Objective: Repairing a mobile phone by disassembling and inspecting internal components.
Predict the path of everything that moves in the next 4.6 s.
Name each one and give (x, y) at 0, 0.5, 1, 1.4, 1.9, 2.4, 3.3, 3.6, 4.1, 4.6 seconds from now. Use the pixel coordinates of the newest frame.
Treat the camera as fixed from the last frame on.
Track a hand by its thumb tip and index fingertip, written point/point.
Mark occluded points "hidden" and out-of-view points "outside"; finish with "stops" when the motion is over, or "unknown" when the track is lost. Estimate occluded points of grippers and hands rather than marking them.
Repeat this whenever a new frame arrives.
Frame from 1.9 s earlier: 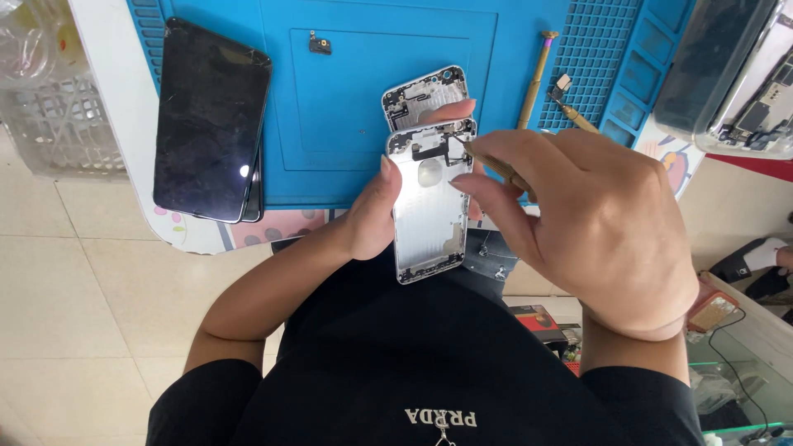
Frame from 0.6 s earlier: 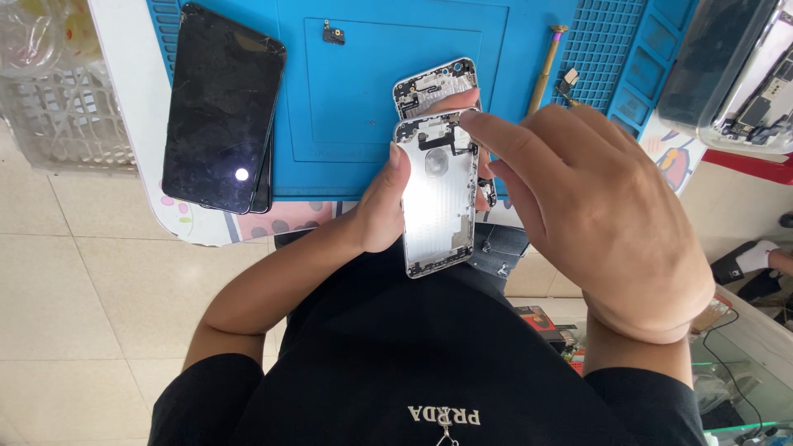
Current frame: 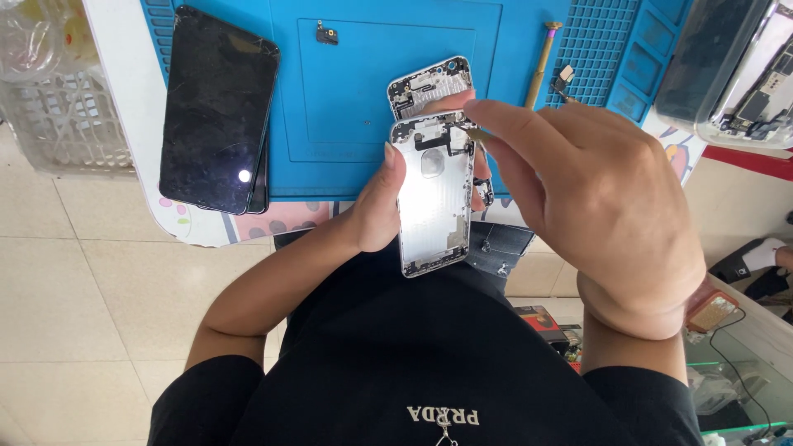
brass screwdriver with black collar: (477, 135) (514, 147) (481, 130) (513, 139) (546, 143) (537, 147) (533, 145) (533, 146) (470, 124) (466, 124)
left hand: (385, 144)/(463, 102) (375, 141)/(452, 95) (377, 140)/(457, 96) (378, 140)/(459, 93) (374, 139)/(458, 93) (378, 139)/(462, 94) (378, 139)/(460, 94) (385, 147)/(464, 99) (378, 148)/(452, 93) (372, 147)/(447, 90)
right hand: (487, 145)/(480, 106) (480, 152)/(477, 89) (491, 141)/(493, 114) (488, 135)/(491, 103) (526, 139)/(531, 122) (507, 135)/(512, 122) (520, 139)/(521, 127) (520, 139)/(522, 135) (480, 154)/(489, 141) (479, 147)/(483, 121)

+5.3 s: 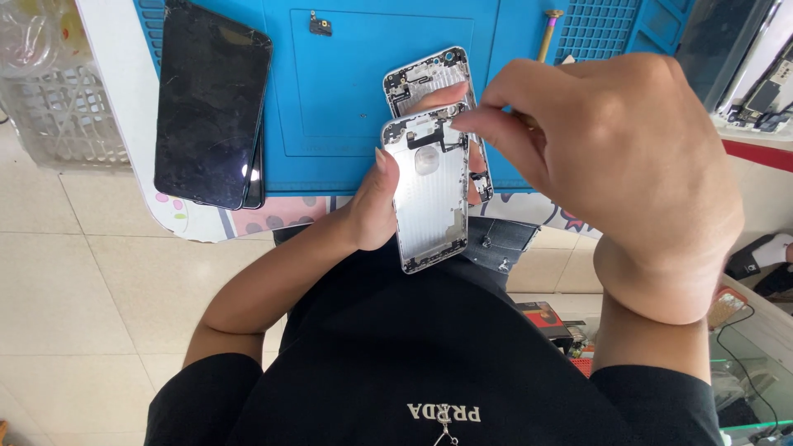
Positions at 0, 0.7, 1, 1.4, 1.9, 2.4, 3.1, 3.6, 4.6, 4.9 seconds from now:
silver phone housing with black flex cable: (430, 187) (424, 182) (428, 185) (431, 192) (445, 186) (448, 181) (437, 195) stops
brass screwdriver with black collar: (527, 120) (541, 127) (548, 129) (548, 133) (566, 131) (578, 163) (537, 170) (538, 179) (522, 191) (484, 174)
left hand: (373, 150)/(456, 94) (358, 147)/(446, 84) (360, 153)/(452, 90) (363, 166)/(463, 109) (393, 173)/(471, 115) (404, 187)/(465, 111) (416, 227)/(445, 131) (422, 237)/(454, 139) (425, 220)/(461, 130) (431, 223)/(471, 133)
right hand: (470, 122)/(513, 110) (495, 138)/(486, 126) (521, 140)/(526, 111) (517, 140)/(537, 120) (582, 127)/(585, 103) (569, 172)/(570, 148) (516, 177)/(521, 154) (510, 181)/(518, 164) (493, 177)/(508, 168) (498, 173)/(508, 160)

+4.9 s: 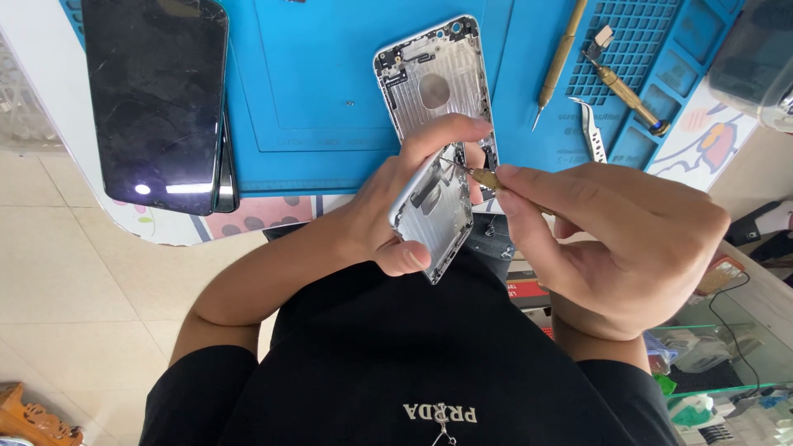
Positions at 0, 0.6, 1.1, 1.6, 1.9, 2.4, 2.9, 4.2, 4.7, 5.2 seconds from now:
brass screwdriver with black collar: (487, 180) (487, 173) (464, 167) (512, 171) (481, 170) (486, 166) (488, 171) (491, 176) (460, 167) (501, 197)
left hand: (417, 256)/(473, 122) (416, 260)/(462, 120) (409, 258)/(466, 109) (403, 253)/(455, 103) (404, 256)/(463, 112) (403, 255)/(455, 122) (400, 256)/(457, 111) (418, 258)/(466, 123) (399, 255)/(459, 109) (395, 223)/(488, 119)
right hand: (504, 178)/(518, 163) (479, 190)/(506, 161) (480, 191)/(482, 158) (476, 200)/(489, 134) (482, 181)/(488, 155) (483, 180)/(501, 149) (482, 185)/(493, 143) (477, 186)/(503, 162) (473, 186)/(483, 175) (440, 217)/(487, 168)

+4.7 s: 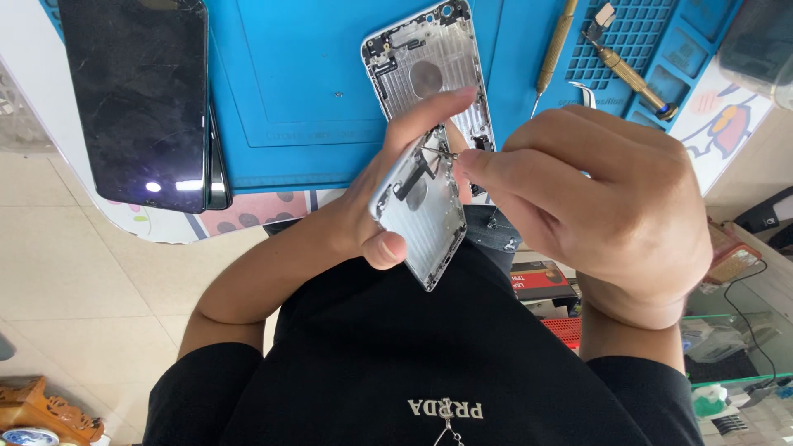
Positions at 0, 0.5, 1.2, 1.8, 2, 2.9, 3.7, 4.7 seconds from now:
silver phone housing with black flex cable: (421, 208) (430, 218) (436, 216) (419, 188) (368, 198) (370, 221) (315, 253) (335, 262)
silver phone housing with speaker assembly: (429, 87) (429, 87) (429, 87) (429, 87) (429, 87) (429, 87) (424, 104) (490, 102)
brass screwdriver with black collar: (452, 156) (495, 187) (525, 190) (720, 124) (724, 114) (711, 144) stops
curved silver tweezers: (587, 97) (587, 97) (587, 97) (587, 97) (587, 97) (675, 146) (481, 220) (594, 215)
left hand: (391, 249)/(455, 97) (386, 217)/(485, 106) (397, 231)/(489, 119) (366, 226)/(396, 29) (260, 199)/(334, 35) (328, 236)/(279, 118) (227, 292)/(231, 143) (260, 293)/(268, 149)
right hand: (469, 176)/(478, 165) (436, 209)/(484, 157) (452, 209)/(503, 154) (644, 114)/(660, 110) (643, 116)/(662, 103) (623, 132)/(647, 132) (420, 204)/(491, 185) (489, 201)/(582, 201)

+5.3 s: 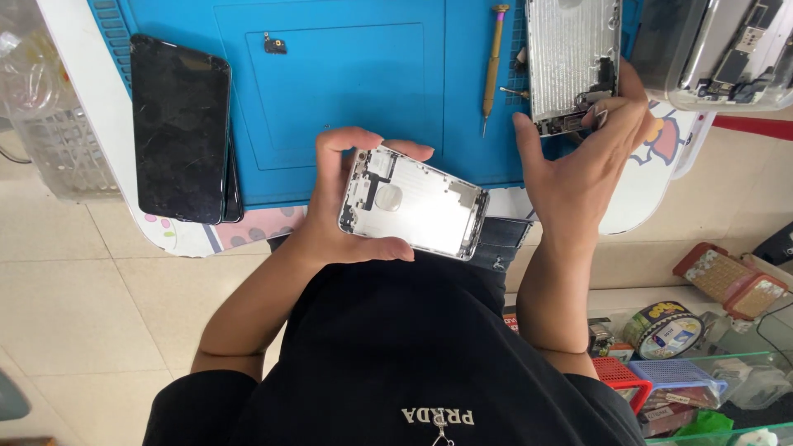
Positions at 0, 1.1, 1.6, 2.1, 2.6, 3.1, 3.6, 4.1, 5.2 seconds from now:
silver phone housing with black flex cable: (413, 203) (392, 196) (372, 202) (370, 204) (388, 197) (389, 201) (376, 190) (355, 194) (349, 200)
brass screwdriver with black collar: (555, 134) (555, 134) (555, 134) (529, 139) (558, 172) (447, 193) (481, 230) (379, 275) (472, 246)
curved silver tweezers: (600, 118) (584, 210) (457, 154) (484, 158) stops
left hand: (411, 256)/(373, 147) (364, 179)/(406, 108) (309, 174)/(399, 113) (305, 181)/(405, 117) (361, 160)/(397, 123) (362, 149)/(389, 118) (347, 145)/(372, 111) (320, 151)/(342, 118) (297, 154)/(317, 110)
right hand: (514, 120)/(591, 107) (553, 166)/(584, 186) (459, 166)/(459, 140) (549, 165)/(558, 152) (585, 188)/(578, 183) (475, 207)/(460, 218) (445, 226)/(488, 238) (413, 263)/(413, 256) (438, 255)/(451, 243)

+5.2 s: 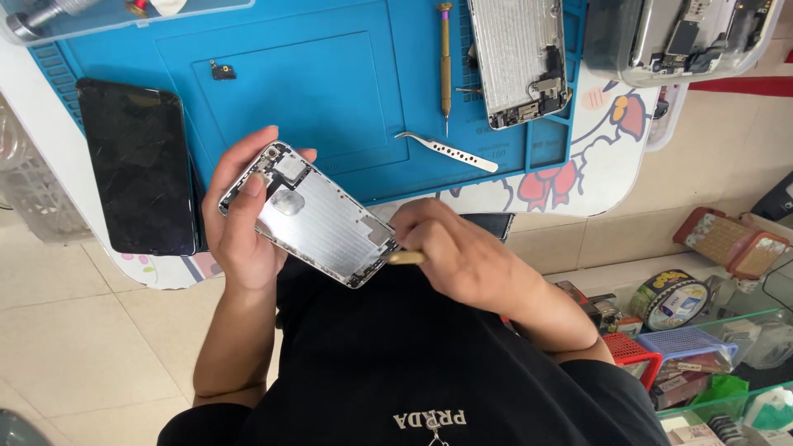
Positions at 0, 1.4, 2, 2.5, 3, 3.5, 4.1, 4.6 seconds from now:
silver phone housing with black flex cable: (312, 216) (297, 216) (301, 217) (348, 243) (356, 247) (352, 246) (348, 234) (336, 230)
brass screwdriver with black collar: (408, 258) (352, 164) (391, 157) (438, 242) (418, 253) (415, 252) (411, 249) (387, 229)
left hand: (252, 177)/(269, 130) (280, 189)/(275, 134) (280, 190)/(286, 142) (330, 220)/(353, 183) (342, 220)/(370, 189) (335, 215)/(367, 188) (339, 209)/(364, 181) (341, 208)/(362, 169)
right hand: (406, 260)/(415, 247) (370, 156)/(378, 149) (398, 172)/(398, 169) (432, 243)/(431, 226) (403, 263)/(409, 238) (406, 263)/(410, 240) (399, 244)/(397, 230) (394, 244)/(400, 208)

